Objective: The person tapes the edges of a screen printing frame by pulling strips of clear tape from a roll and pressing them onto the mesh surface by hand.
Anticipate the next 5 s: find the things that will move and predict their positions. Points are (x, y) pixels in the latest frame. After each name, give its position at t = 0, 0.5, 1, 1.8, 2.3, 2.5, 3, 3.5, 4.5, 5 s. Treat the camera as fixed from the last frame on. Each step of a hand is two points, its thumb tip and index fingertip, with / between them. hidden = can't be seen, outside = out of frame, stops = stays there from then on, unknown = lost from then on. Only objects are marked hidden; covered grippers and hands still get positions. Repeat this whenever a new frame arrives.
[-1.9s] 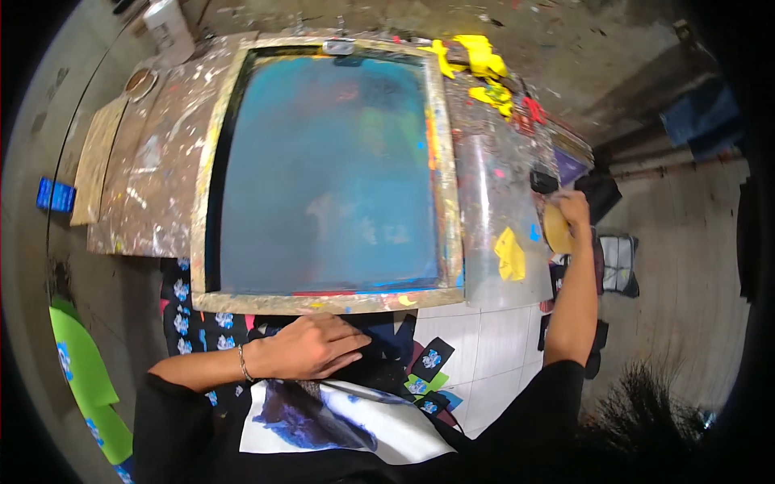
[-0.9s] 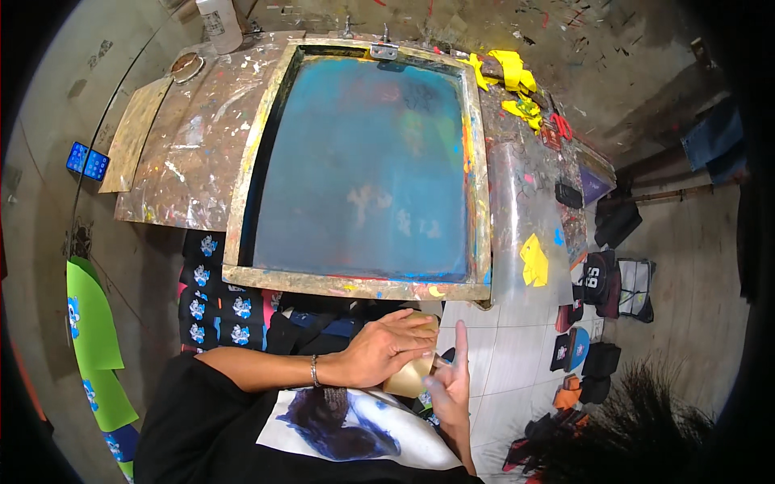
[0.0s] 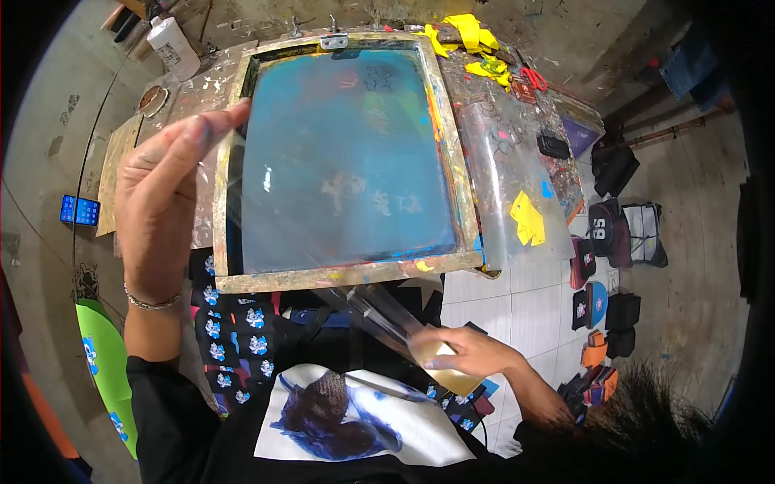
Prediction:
roll of clear tape: (448, 362) (502, 375) (546, 313) (570, 181) (576, 188) stops
strip of clear tape: (285, 248) (130, 444) (126, 397) (203, 352) (260, 337) (295, 247) (406, 192) (398, 197) (395, 193) (392, 192)
right hand: (429, 363)/(418, 336) (465, 430)/(450, 407) (545, 357)/(531, 334) (573, 182)/(589, 151) (467, 424)/(474, 390) (465, 363)/(461, 333) (428, 340)/(414, 289) (427, 332)/(409, 287) (420, 333)/(403, 286) (417, 332)/(404, 282)

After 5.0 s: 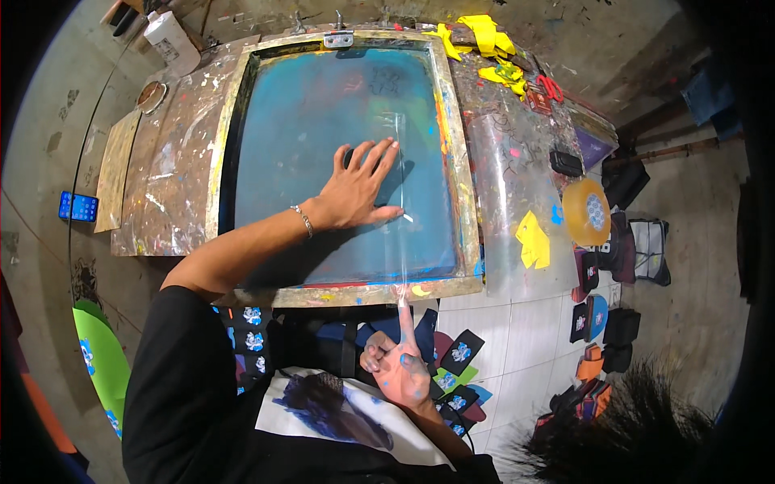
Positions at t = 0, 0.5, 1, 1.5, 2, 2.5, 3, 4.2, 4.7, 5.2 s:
roll of clear tape: (587, 213) (587, 213) (587, 213) (587, 213) (587, 213) (587, 213) (587, 213) (621, 307) (407, 363) (402, 368)
strip of clear tape: (395, 206) (397, 201) (396, 199) (396, 195) (395, 195) (401, 185) (401, 185) hidden hidden (363, 269)
left hand: (397, 209)/(391, 144) (396, 211)/(385, 141) (402, 252)/(400, 177) (401, 272)/(406, 201) (421, 220)/(407, 135) (408, 182)/(395, 102) (408, 117)/(376, 58) (481, 394)/(504, 346) (418, 370)/(427, 345) (304, 237)/(329, 224)
right hand: (409, 357)/(401, 301) (409, 352)/(401, 297) (408, 351)/(399, 295) (398, 360)/(388, 311) (403, 356)/(394, 312) (412, 353)/(400, 315) (442, 362)/(429, 325) (630, 315)/(627, 310) (426, 362)/(422, 355) (400, 387)/(414, 325)

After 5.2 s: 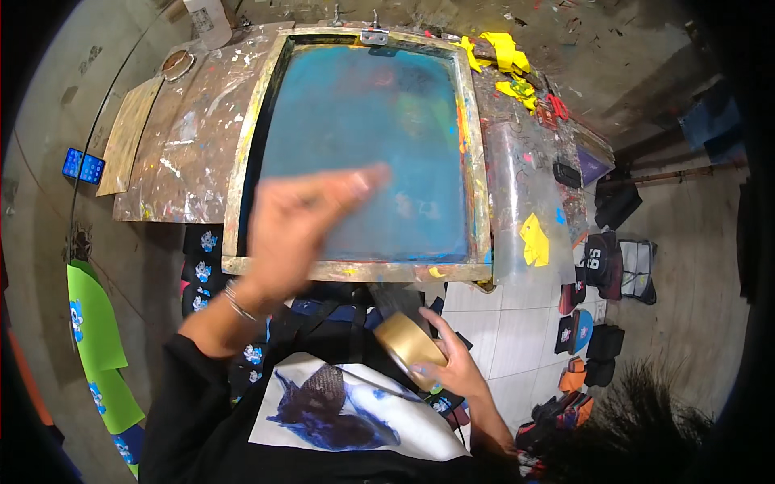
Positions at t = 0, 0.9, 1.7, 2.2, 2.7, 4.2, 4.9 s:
roll of clear tape: (411, 350) (481, 357) (597, 250) (582, 228) stops
strip of clear tape: (381, 248) (126, 436) (167, 386) (196, 383) (189, 366) (332, 202) (333, 196)
right hand: (409, 368)/(423, 308) (450, 418)/(432, 400) (594, 238)/(590, 229) (569, 221)/(586, 197) (448, 370)/(449, 341) (329, 369)/(321, 294) (335, 365)/(319, 294)

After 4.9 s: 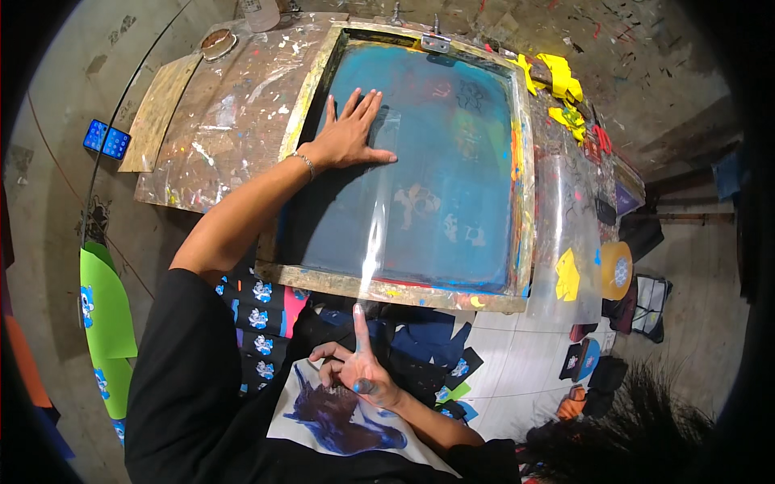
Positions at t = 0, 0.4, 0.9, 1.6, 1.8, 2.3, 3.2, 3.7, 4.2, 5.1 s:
roll of clear tape: (615, 271) (615, 271) (615, 271) (615, 271) (615, 271) (615, 271) (615, 271) (600, 263) (633, 322) (431, 361)
strip of clear tape: (379, 206) (378, 206) (379, 198) (379, 199) (379, 194) (379, 194) (375, 189) stops
left hand: (392, 161)/(375, 95) (386, 205)/(367, 128) (377, 249)/(360, 169) (362, 264)/(377, 191) (346, 264)/(367, 237) (348, 271)/(361, 248) (381, 116)/(360, 64) (421, 160)/(439, 121) (488, 398)/(513, 356) (444, 356)/(456, 347)
right hand: (370, 385)/(356, 307) (363, 384)/(356, 305) (358, 382)/(336, 312) (339, 386)/(325, 323) (338, 382)/(325, 325) (346, 372)/(329, 332) (367, 403)/(351, 373) (595, 238)/(609, 228) (642, 331)/(641, 329) (409, 392)/(460, 327)

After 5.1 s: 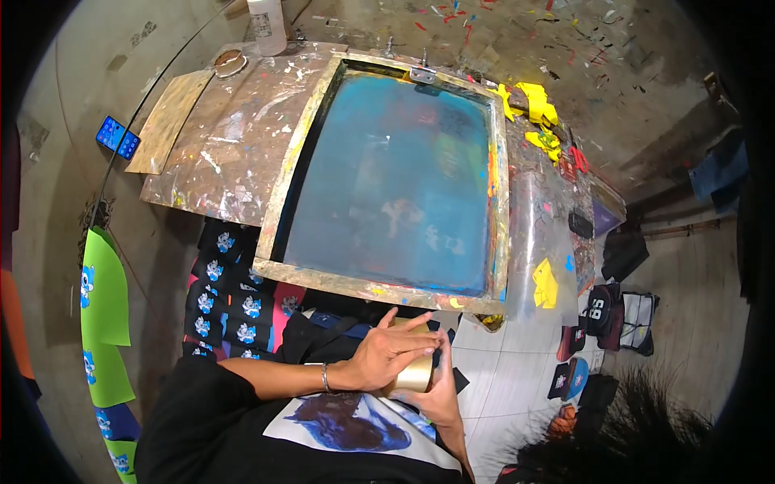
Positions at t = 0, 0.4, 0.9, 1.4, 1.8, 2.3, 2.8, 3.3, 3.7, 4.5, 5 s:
roll of clear tape: (414, 361) (417, 380) (494, 373) (516, 389) (515, 388) (518, 391) (578, 354) (589, 276) stops
strip of clear tape: hidden (332, 209) (288, 428) (204, 443) (202, 448) (210, 448) (210, 399) (230, 398) (215, 396) (343, 173) (352, 212)
left hand: (426, 351)/(438, 343) (267, 48)/(306, 41) unknown
right hand: (393, 389)/(442, 330) (417, 390)/(423, 343) (483, 421)/(476, 410) (477, 429)/(471, 418) (483, 427)/(475, 419) (486, 428)/(477, 421) (582, 365)/(578, 354) (576, 264)/(586, 247) (602, 284)/(635, 255) (353, 365)/(351, 300) (331, 348)/(333, 290)

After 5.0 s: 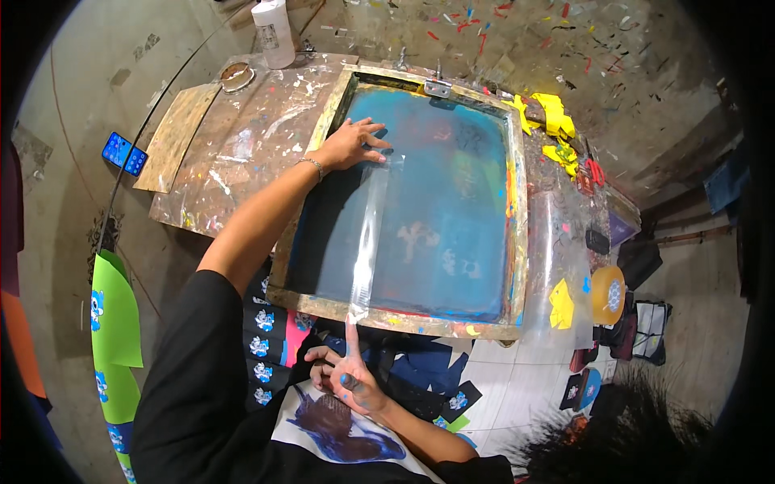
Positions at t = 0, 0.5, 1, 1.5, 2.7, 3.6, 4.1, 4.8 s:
left hand: (382, 165)/(386, 147) (382, 164)/(384, 135) (383, 166)/(364, 119) (376, 207)/(354, 146) (358, 292)/(353, 220) (374, 343)/(376, 304) (360, 357)/(364, 304) (366, 346)/(360, 303)
right hand: (346, 379)/(348, 316) (349, 374)/(346, 314) (346, 376)/(345, 313) (345, 373)/(345, 310) (326, 388)/(306, 341) (394, 363)/(386, 327) (398, 283)/(398, 259) (352, 255)/(372, 229)

